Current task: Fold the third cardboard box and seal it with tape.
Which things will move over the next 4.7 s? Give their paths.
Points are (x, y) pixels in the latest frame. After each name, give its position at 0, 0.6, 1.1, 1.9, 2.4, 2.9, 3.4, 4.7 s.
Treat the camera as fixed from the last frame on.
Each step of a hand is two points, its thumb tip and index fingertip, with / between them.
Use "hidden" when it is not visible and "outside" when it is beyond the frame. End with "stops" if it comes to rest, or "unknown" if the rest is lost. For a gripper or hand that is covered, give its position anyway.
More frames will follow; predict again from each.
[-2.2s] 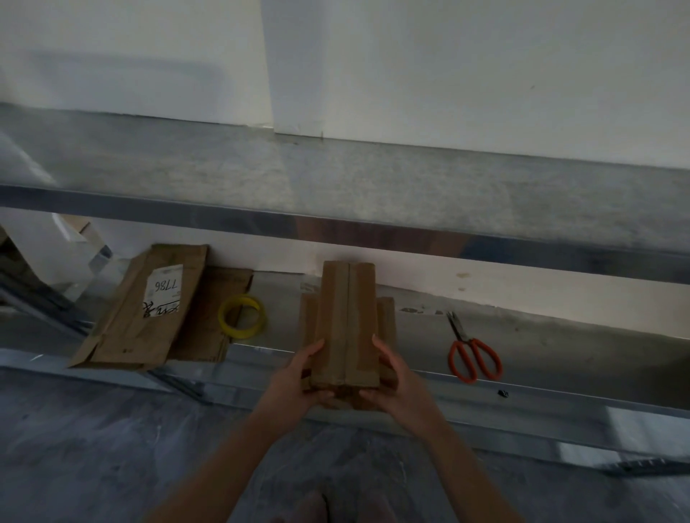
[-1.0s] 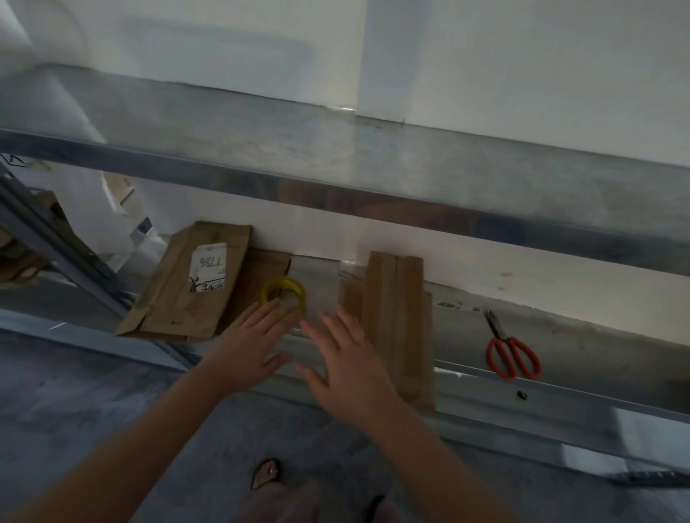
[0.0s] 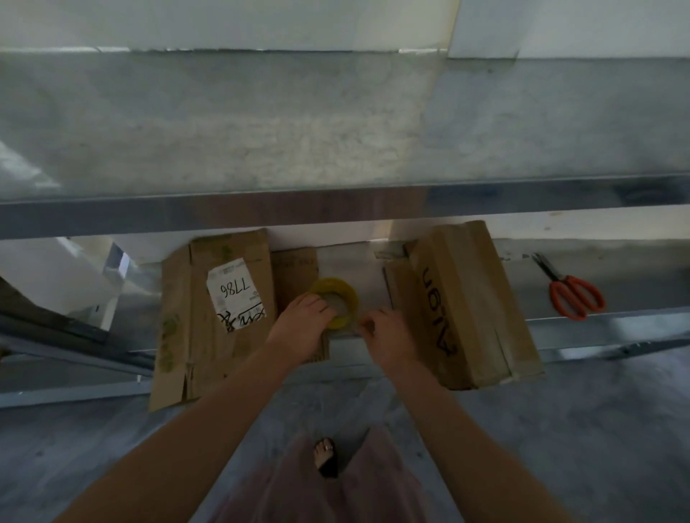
folded brown cardboard box: (466, 307) (466, 307) (466, 307) (466, 307) (466, 307) (466, 307) (466, 307) (470, 281)
yellow tape roll: (332, 303) (367, 390) (522, 497) (475, 451) (441, 408) (437, 400) (438, 390) (414, 379)
left hand: (310, 339)/(328, 325) (384, 409)/(372, 375) outside/(539, 484) (520, 470)/(493, 426) (470, 419)/(456, 383) (466, 412)/(446, 384) (456, 386)/(457, 342) (435, 381)/(427, 353)
right hand: (359, 326)/(360, 324) (400, 395)/(404, 389) (578, 486)/(588, 476) (611, 414)/(615, 409) (562, 376)/(570, 377) (540, 369)/(549, 371) (529, 352)/(533, 343) (508, 351)/(513, 313)

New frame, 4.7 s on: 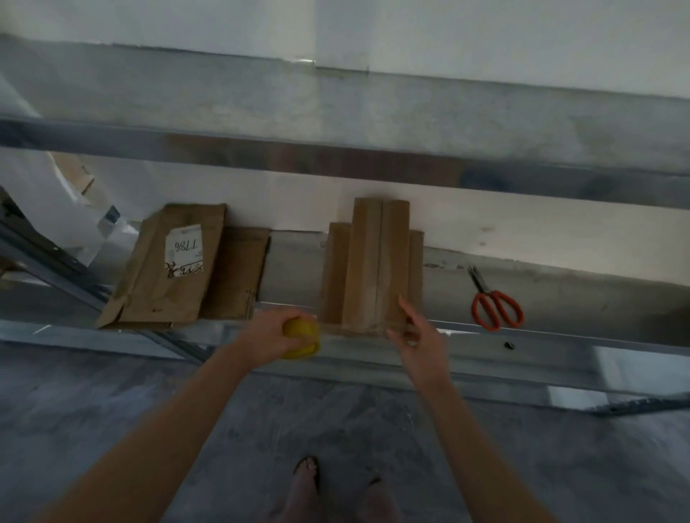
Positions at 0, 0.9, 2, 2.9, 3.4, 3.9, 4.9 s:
yellow tape roll: (299, 336) (297, 320) (296, 330) (292, 328) (299, 329) (293, 323) (290, 326)
red-handled scissors: (492, 301) (492, 301) (472, 381) (325, 396) (336, 385) (346, 371) (459, 386)
left hand: (313, 339)/(315, 317) (316, 336)/(316, 315) (307, 339)/(310, 322) (305, 341)/(305, 326) (312, 343)/(312, 328) (306, 333)/(306, 320) (308, 329)/(305, 314)
right hand: (387, 329)/(400, 297) (428, 322)/(439, 296) (463, 389)/(480, 382) (317, 397)/(317, 402) (339, 410)/(331, 399) (345, 364)/(349, 377) (451, 391)/(471, 386)

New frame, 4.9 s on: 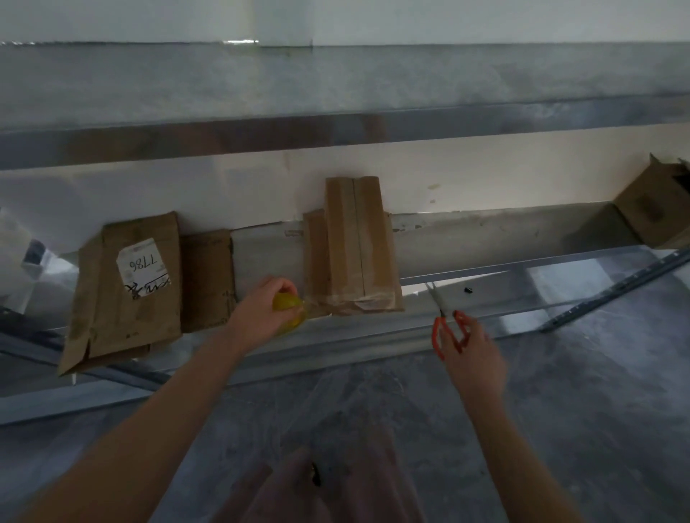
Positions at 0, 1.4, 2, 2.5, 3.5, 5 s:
yellow tape roll: (286, 310) (285, 320) (274, 311) (281, 307) (287, 313) (266, 314)
red-handled scissors: (447, 322) (439, 256) stops
left hand: (304, 308)/(297, 295) (307, 313)/(301, 302) (296, 303)/(290, 292) (295, 306)/(295, 294) (308, 297)/(302, 294) (277, 299)/(278, 300)
right hand: (442, 329)/(457, 321) (368, 324)/(379, 297) (325, 304)/(351, 286) (327, 295)/(352, 272) (331, 297)/(351, 272) (328, 305)/(356, 268)

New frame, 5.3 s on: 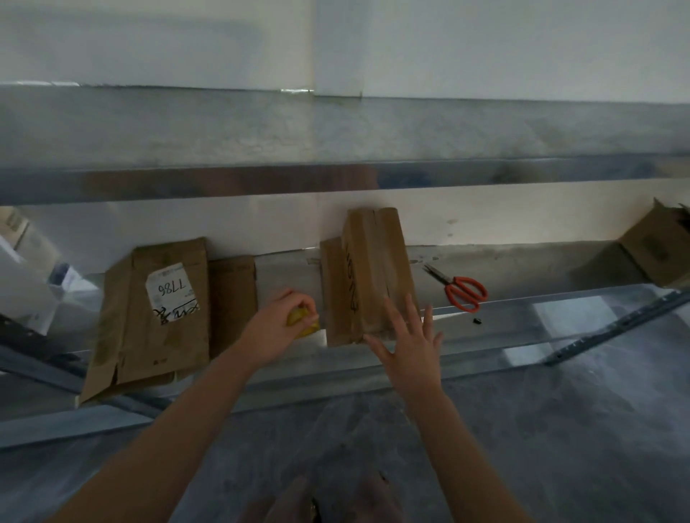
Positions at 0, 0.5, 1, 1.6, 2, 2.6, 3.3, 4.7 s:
yellow tape roll: (301, 320) (276, 328) (281, 344) (265, 284) (267, 291) stops
left hand: (316, 318)/(313, 314) (295, 334)/(294, 319) (282, 345)/(287, 316) (268, 301)/(281, 285) (270, 311)/(282, 292) (311, 317)/(310, 286) (391, 337)/(374, 307) (383, 329)/(367, 315)
right hand: (366, 333)/(387, 296) (301, 329)/(302, 326) (313, 324)/(313, 328) (301, 315)/(302, 321) (298, 320)/(307, 332) (317, 315)/(326, 291) (414, 333)/(419, 302) (414, 333)/(420, 318)

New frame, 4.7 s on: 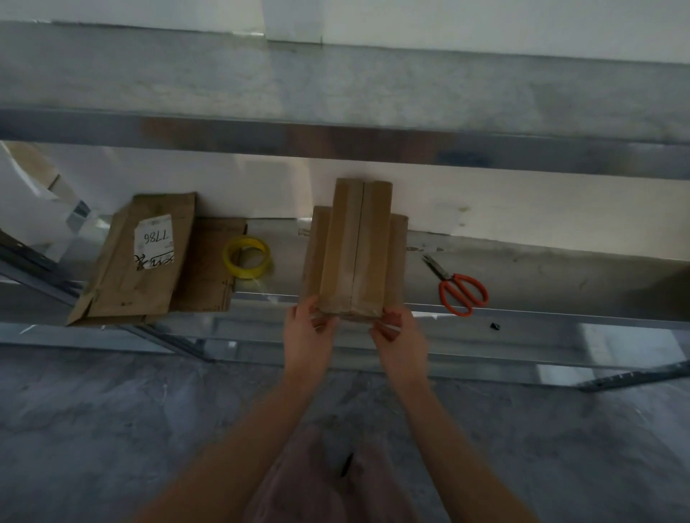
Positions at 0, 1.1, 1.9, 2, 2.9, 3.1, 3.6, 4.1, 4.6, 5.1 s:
folded brown cardboard box: (356, 252) (375, 264) (372, 270) (377, 274) (346, 286) (337, 279) (336, 271) (336, 256) stops
left hand: (335, 316)/(323, 298) (361, 323)/(348, 281) (334, 245)/(329, 207) (333, 250)/(323, 220) (285, 332)/(273, 258) (320, 334)/(277, 276) (321, 329)/(311, 297) (317, 307)/(311, 269) (232, 310)/(231, 285) (230, 281)/(240, 257)
right hand: (373, 327)/(382, 312) (388, 328)/(431, 309) (369, 341)/(416, 316) (396, 338)/(440, 318) (400, 272)/(435, 244) (359, 277)/(406, 250) (331, 325)/(361, 277) (337, 307)/(359, 271) (246, 328)/(247, 290) (247, 282)/(275, 271)

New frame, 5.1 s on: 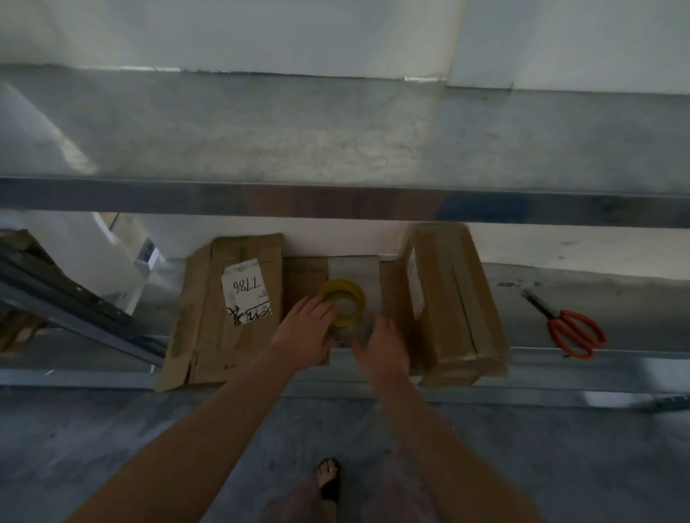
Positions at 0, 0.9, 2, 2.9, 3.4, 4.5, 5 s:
yellow tape roll: (341, 303) (406, 376) (432, 385) (416, 365) (410, 377) (381, 358) (380, 369)
left hand: (335, 333)/(340, 304) (420, 391)/(407, 356) (442, 382)/(436, 356) (429, 369)/(420, 329) (427, 379)/(413, 334) (388, 369)/(393, 348) (388, 373)/(385, 347)
right hand: (352, 333)/(375, 318) (446, 379)/(452, 378) (526, 354)/(536, 357) (499, 354)/(504, 353) (494, 369)/(493, 351) (495, 349)/(494, 323) (569, 344)/(571, 326)

